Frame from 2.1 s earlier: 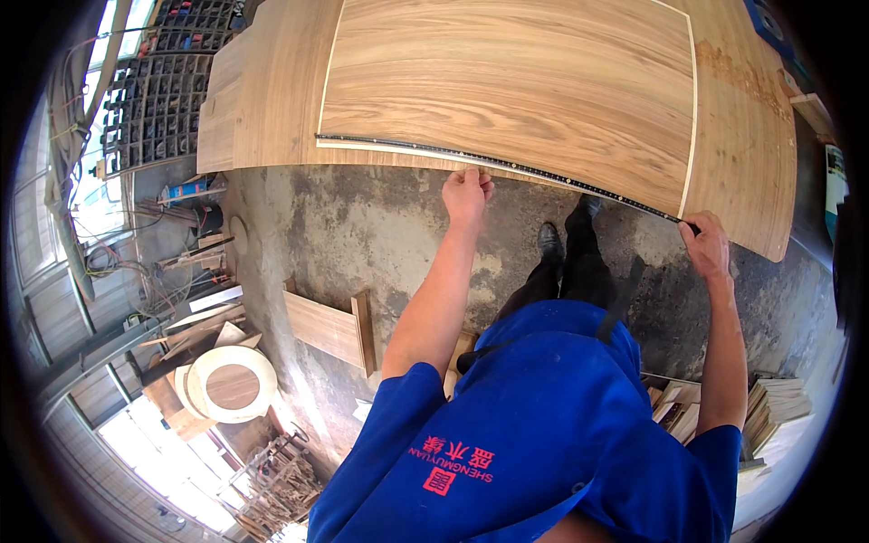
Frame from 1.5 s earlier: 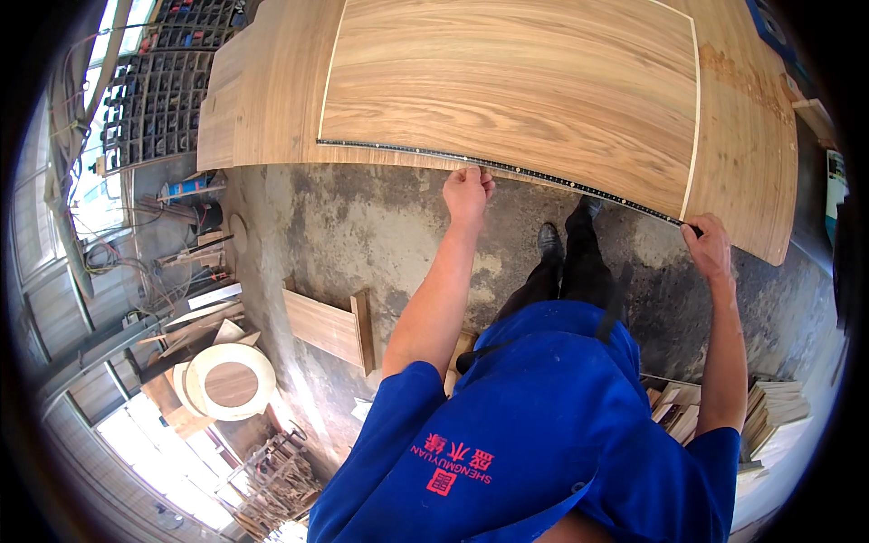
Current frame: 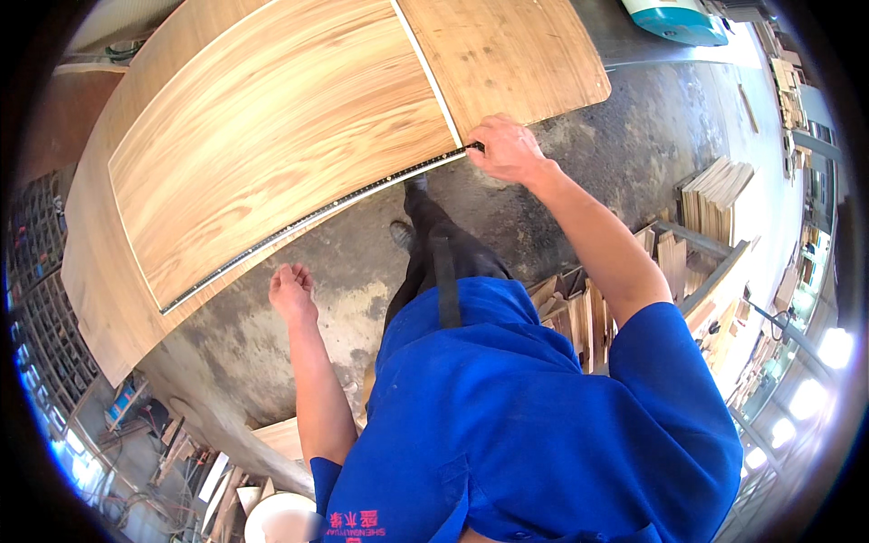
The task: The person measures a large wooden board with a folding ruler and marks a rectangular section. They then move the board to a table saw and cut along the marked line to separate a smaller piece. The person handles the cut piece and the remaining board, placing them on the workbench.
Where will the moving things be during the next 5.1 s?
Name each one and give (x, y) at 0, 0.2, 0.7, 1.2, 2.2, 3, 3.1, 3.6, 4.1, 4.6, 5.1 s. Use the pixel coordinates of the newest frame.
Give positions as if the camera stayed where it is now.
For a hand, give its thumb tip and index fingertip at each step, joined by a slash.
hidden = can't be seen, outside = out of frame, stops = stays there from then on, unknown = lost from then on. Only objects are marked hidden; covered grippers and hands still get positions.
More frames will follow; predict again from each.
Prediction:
black tape measure: (477, 147) (476, 147) (476, 147) (475, 147) (462, 110) (464, 98) (456, 106) (454, 118) hidden hidden hidden
wooden panel with pale trimmed edges: (272, 136) (272, 136) (272, 136) (272, 136) (251, 135) (248, 125) (244, 120) (232, 109) (231, 108) (193, 171) (205, 143)
left hand: (283, 264)/(288, 266) (283, 265)/(287, 267) (284, 265)/(289, 267) (284, 264)/(287, 266) (327, 213)/(271, 193) (323, 199)/(268, 179) (313, 191)/(259, 172) (287, 173)/(240, 152) (269, 173)/(226, 154) (197, 239)/(175, 239) (290, 174)/(257, 154)
right hand: (473, 151)/(475, 143) (473, 151)/(474, 142) (473, 152)/(474, 142) (473, 152)/(473, 143) (449, 114)/(452, 98) (455, 101)/(464, 93) (448, 109)/(458, 101) (443, 120)/(454, 113) (419, 125)/(424, 121) (317, 190)/(318, 189) (394, 194)/(394, 198)

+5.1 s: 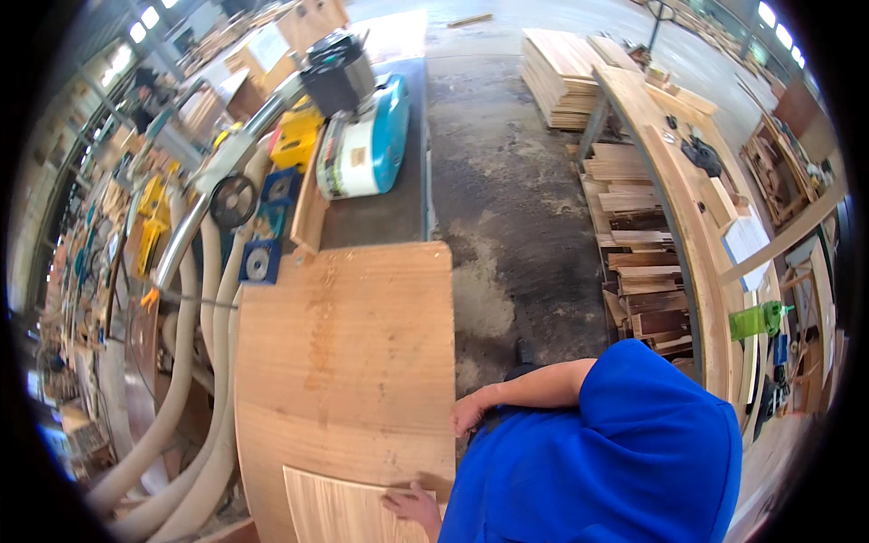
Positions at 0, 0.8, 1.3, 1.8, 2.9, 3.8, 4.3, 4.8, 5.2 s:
wooden board with striped grain: (563, 54) (563, 54) (563, 54) (563, 54) (563, 54) (560, 58) (560, 51) (549, 52) (523, 25)
left hand: (414, 483)/(387, 493) (471, 317)/(462, 311) (477, 213)/(470, 215) (485, 169)/(478, 174) (461, 85)/(457, 91) (534, 68)/(527, 73) (552, 75)/(550, 80) (512, 59)/(505, 65) (501, 7)/(499, 8)
right hand: (461, 437)/(464, 436) (590, 259)/(590, 268) (600, 202)/(605, 212) (620, 130)/(623, 129) (584, 81)/(586, 80) (595, 83)/(607, 86) (600, 82)/(615, 85) (567, 77)/(583, 84) (529, 44)/(533, 59)

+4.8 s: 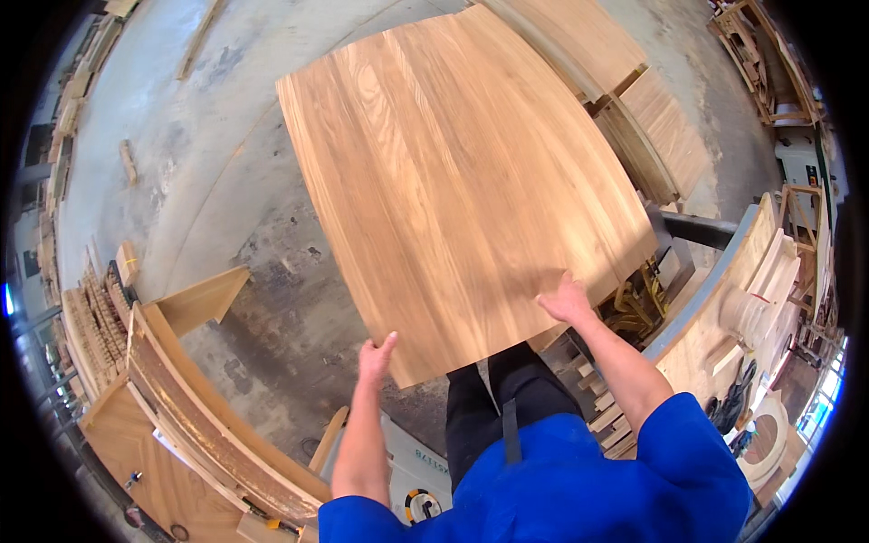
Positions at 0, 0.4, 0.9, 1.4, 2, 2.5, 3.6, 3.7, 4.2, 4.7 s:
wooden board with striped grain: (448, 190) (332, 230) (420, 272) (435, 262) (336, 351) (216, 442) (289, 483) (289, 490) outside outside
left hand: (395, 335)/(387, 338) (289, 428)/(283, 421) (424, 431)/(423, 428) (376, 396)/(380, 401) (339, 461)/(356, 454) (338, 533)/(343, 523) (455, 488)/(450, 469) (462, 486)/(452, 467) (431, 528)/(439, 521) outside/(476, 535)
right hand: (540, 297)/(573, 273) (426, 346)/(447, 325) (481, 326)/(471, 304) (502, 308)/(488, 300) (444, 365)/(429, 345) (279, 463)/(271, 439) (257, 464)/(269, 462) (247, 483)/(259, 479) outside (308, 478)/(311, 459)

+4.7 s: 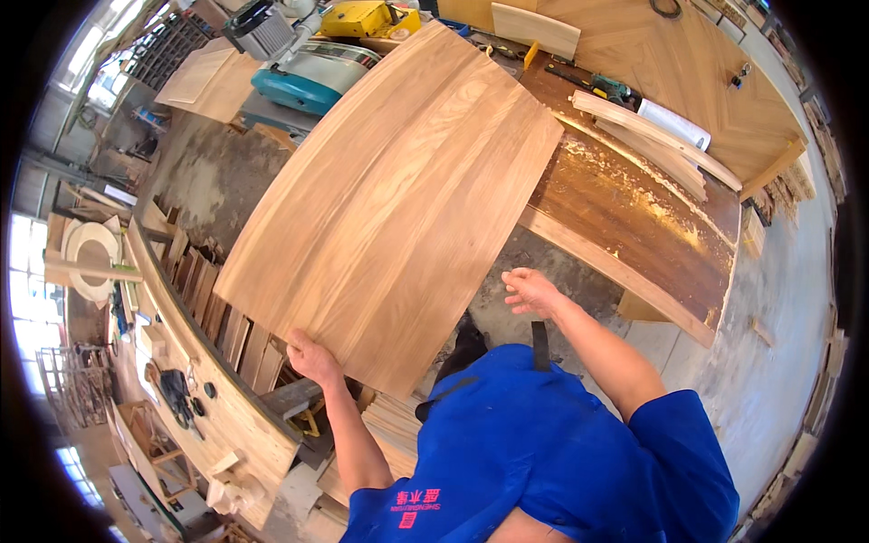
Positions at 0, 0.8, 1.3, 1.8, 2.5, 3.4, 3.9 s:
wooden board with striped grain: (401, 210) (429, 234) (417, 216) (410, 213) (397, 200) (364, 180) (351, 157)
left hand: (292, 331)/(305, 338) (326, 345)/(336, 348) (324, 326)/(334, 331) (325, 324)/(334, 331) (311, 313)/(319, 318) (385, 237)/(345, 218) (410, 205)/(378, 173)
right hand: (502, 274)/(505, 279) (494, 263)/(497, 272) (483, 234)/(485, 246) (516, 227)/(504, 192) (492, 210)/(478, 177) (455, 193)/(455, 161) (456, 195)/(455, 168)

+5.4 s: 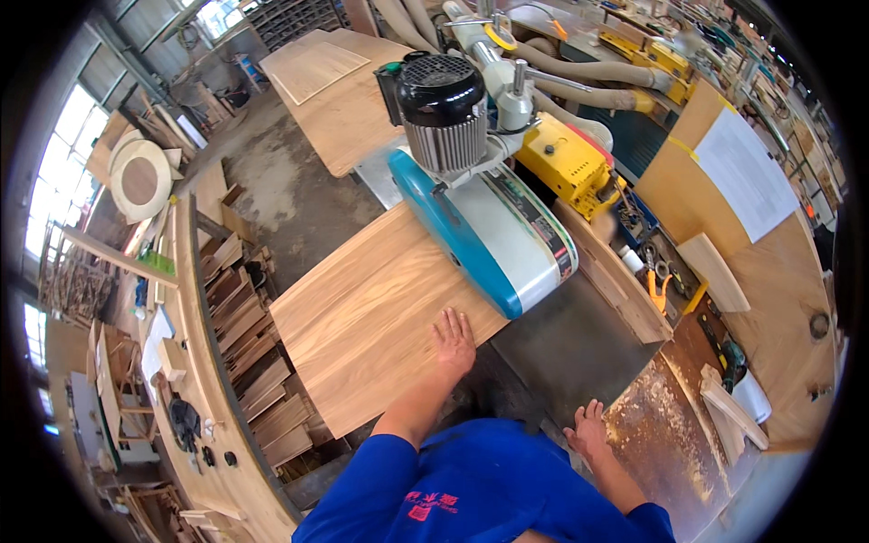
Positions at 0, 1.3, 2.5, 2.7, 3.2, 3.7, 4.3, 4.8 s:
wooden board with striped grain: (394, 310) (359, 258) (330, 213) (326, 208) (315, 210) (334, 264) (374, 310) (398, 340)
left hand: (465, 338)/(459, 314) (435, 283)/(426, 258) (296, 307)/(294, 314) (293, 302)/(291, 308) (292, 303)/(297, 308) (385, 354)/(389, 352) (329, 395)/(324, 398) (348, 445)/(357, 443)
right hand: (566, 432)/(583, 407) (585, 418)/(592, 412) (544, 365)/(549, 363) (545, 374)/(557, 362) (500, 364)/(507, 350) (395, 300)/(396, 315) (455, 348)/(450, 351) (506, 422)/(502, 427)

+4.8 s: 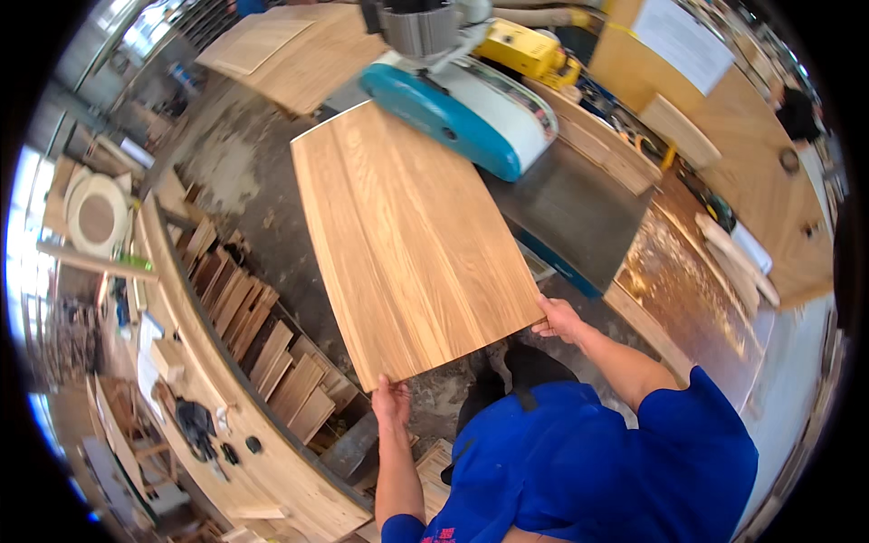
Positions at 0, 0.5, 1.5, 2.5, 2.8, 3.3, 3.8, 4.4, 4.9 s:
wooden board with striped grain: (407, 238) (487, 257) (611, 306) (592, 270) (587, 264) (582, 257) (607, 264) (597, 245) (576, 233)
left hand: (378, 374)/(387, 370) (499, 411)/(512, 413) (530, 327)/(527, 324) (503, 278)/(502, 280) (483, 262)/(482, 267) (457, 236)/(446, 241) (584, 309)/(573, 273) (595, 318)/(591, 274) (573, 298)/(569, 254)
right hand: (537, 296)/(533, 308) (534, 353)/(520, 357) (678, 406)/(668, 407) (662, 375)/(650, 382) (650, 369)/(651, 372) (622, 373)/(632, 354) (608, 363)/(617, 341) (576, 450)/(573, 450) (583, 432)/(580, 430)

